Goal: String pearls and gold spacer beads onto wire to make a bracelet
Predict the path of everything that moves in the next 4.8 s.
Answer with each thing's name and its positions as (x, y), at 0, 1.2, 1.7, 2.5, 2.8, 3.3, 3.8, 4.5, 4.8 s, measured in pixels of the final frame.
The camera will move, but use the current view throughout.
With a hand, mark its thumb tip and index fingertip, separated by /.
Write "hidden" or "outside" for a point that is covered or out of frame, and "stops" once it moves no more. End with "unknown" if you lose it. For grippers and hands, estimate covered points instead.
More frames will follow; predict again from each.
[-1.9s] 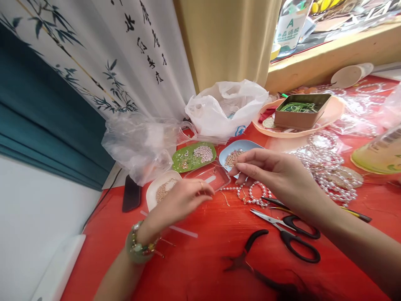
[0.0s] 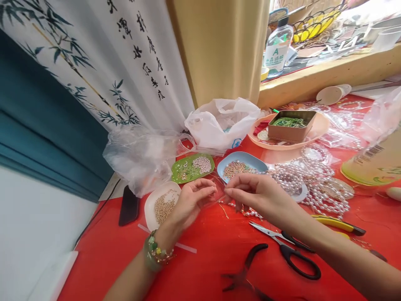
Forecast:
thin beading wire with strung beads: (224, 195) (218, 197) (218, 197) (217, 200) (219, 190) (219, 186) (221, 183) (216, 196) (217, 196)
small white pearl: hidden hidden hidden hidden hidden hidden (207, 172) (207, 184) (210, 187)
left hand: (215, 190)/(212, 188) (213, 192)/(209, 189) (214, 192)/(209, 189) (215, 195)/(213, 190) (184, 173)/(185, 170) (197, 173)/(200, 172) (203, 171)/(203, 170) (207, 185)/(205, 181) (211, 188)/(208, 184)
right hand: (226, 188)/(226, 194) (227, 202)/(224, 208) (227, 203)/(224, 209) (219, 198)/(220, 204) (219, 191)/(222, 198) (221, 185)/(225, 192) (223, 183)/(224, 182) (223, 200)/(223, 207) (223, 199)/(224, 206)

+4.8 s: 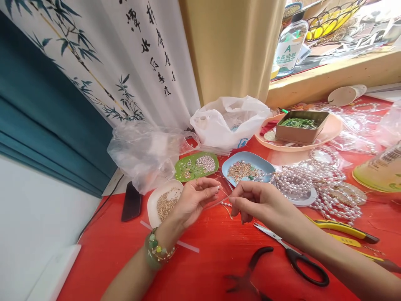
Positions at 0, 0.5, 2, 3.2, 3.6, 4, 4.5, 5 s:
left hand: (220, 189)/(217, 185) (220, 189)/(220, 186) (221, 191)/(226, 189) (179, 183)/(182, 183) (174, 211)/(173, 205) (176, 192)/(177, 195) (177, 190)/(177, 194) (214, 195)/(215, 197)
right hand: (233, 201)/(234, 209) (236, 203)/(235, 209) (226, 197)/(223, 202) (226, 195)/(230, 202) (225, 198)/(230, 206) (224, 199)/(229, 206) (228, 201)/(230, 208) (232, 210)/(228, 217)

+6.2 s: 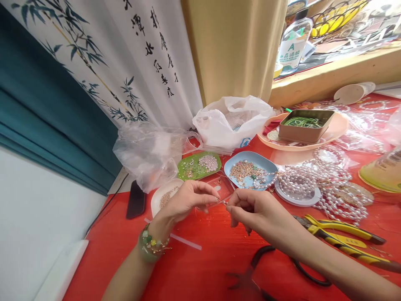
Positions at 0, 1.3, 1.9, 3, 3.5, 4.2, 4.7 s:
left hand: (219, 202)/(218, 201) (198, 186)/(194, 185) (215, 196)/(212, 195) (217, 201)/(214, 197) (216, 202)/(215, 201) (218, 199)/(215, 197) (217, 200)/(213, 197)

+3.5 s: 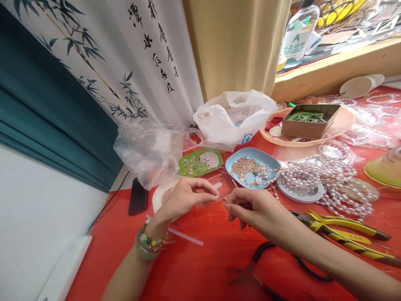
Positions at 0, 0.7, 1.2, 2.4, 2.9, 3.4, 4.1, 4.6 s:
left hand: (218, 198)/(217, 197) (220, 196)/(217, 194) (219, 197)/(215, 193) (220, 199)/(218, 196) (222, 201)/(223, 199) (218, 202)/(216, 195) (184, 199)/(186, 198) (189, 186)/(190, 189)
right hand: (230, 207)/(227, 215) (228, 202)/(227, 211) (228, 203)/(227, 211) (232, 206)/(231, 214) (233, 207)/(234, 217) (226, 202)/(225, 204) (226, 198)/(221, 194) (225, 203)/(224, 206)

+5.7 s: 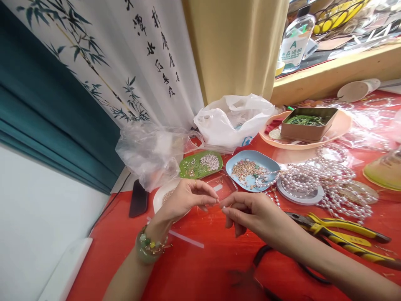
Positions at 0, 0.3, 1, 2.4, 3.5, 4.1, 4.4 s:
thin beading wire with strung beads: (223, 207) (223, 208) (221, 207) (241, 236) (242, 238) (243, 243) (244, 247)
left hand: (217, 201)/(216, 200) (218, 202)/(218, 200) (185, 174)/(187, 174) (236, 227)/(230, 224) (239, 233)/(235, 229) (245, 237)/(240, 241) (247, 237)/(243, 242)
right hand: (225, 210)/(220, 216) (223, 208)/(219, 214) (223, 209)/(221, 214) (240, 239)/(242, 246) (241, 241)/(243, 240) (239, 244)/(238, 246) (241, 243)/(239, 246)

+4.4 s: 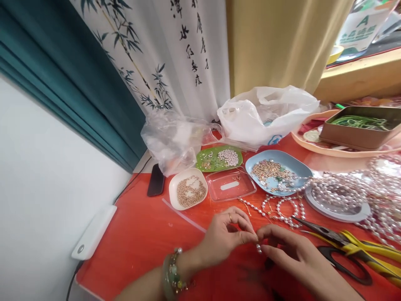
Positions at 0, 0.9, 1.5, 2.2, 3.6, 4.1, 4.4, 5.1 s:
thin beading wire with strung beads: (259, 247) (274, 229) (293, 223) (288, 222) (267, 258) (264, 252) (263, 250) (264, 247)
left hand: (264, 238)/(259, 243) (200, 192)/(202, 191) (199, 187)/(199, 188) (196, 183)/(195, 182) (257, 228)/(252, 226) (204, 173)/(205, 173) (208, 166)/(209, 165) (247, 210)/(245, 209)
right hand: (255, 243)/(252, 246) (274, 221)/(271, 226) (303, 211)/(300, 219) (295, 207)/(296, 218) (258, 240)/(263, 251) (257, 237)/(261, 247) (257, 235)/(261, 246) (259, 233)/(263, 244)

